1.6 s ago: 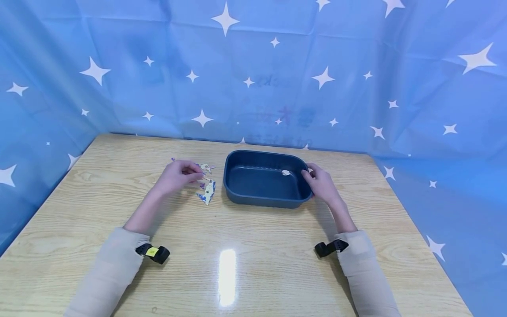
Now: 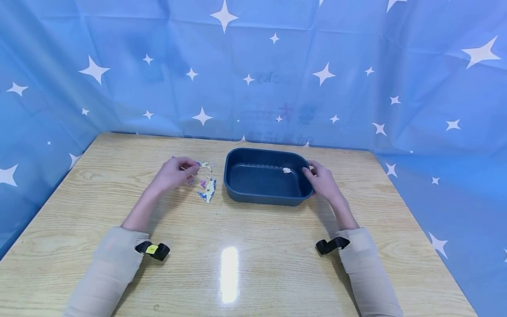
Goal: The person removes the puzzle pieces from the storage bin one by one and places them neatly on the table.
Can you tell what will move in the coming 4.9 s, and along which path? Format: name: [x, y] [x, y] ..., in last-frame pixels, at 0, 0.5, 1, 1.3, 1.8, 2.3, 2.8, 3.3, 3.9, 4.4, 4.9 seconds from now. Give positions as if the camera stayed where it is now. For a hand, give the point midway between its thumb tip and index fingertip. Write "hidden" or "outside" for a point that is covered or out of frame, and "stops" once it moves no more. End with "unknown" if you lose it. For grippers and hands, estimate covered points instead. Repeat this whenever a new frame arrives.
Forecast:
pale green puzzle piece: [286, 170] [286, 170] [286, 170] [286, 170] [286, 170] [286, 170] [287, 170] [284, 174] [284, 175] [286, 170] [271, 163]
left hand: [204, 168] [228, 159] [259, 160] [273, 163] [287, 168] [294, 166] [295, 171] [293, 177] [294, 175] [292, 168] [276, 161]

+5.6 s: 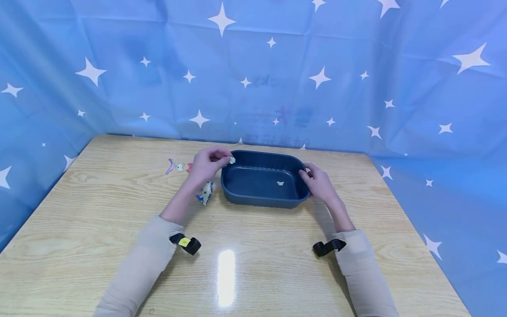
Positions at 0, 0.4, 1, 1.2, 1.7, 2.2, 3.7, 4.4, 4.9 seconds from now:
pale green puzzle piece: [232, 160] [211, 165] [183, 182] [180, 185] stops
left hand: [236, 157] [214, 162] [188, 178] [186, 181] [182, 180] [195, 169] [271, 171] [290, 173] [290, 180]

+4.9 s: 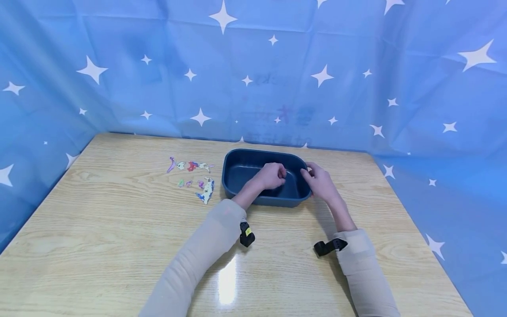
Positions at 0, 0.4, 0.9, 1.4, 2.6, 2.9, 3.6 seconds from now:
tiny whitish puzzle piece: [282, 183] [283, 183] [283, 183] [281, 175] [220, 162] [197, 166] [170, 180]
left hand: [291, 179] [290, 181] [290, 181] [286, 174] [226, 162] [201, 167] [175, 180]

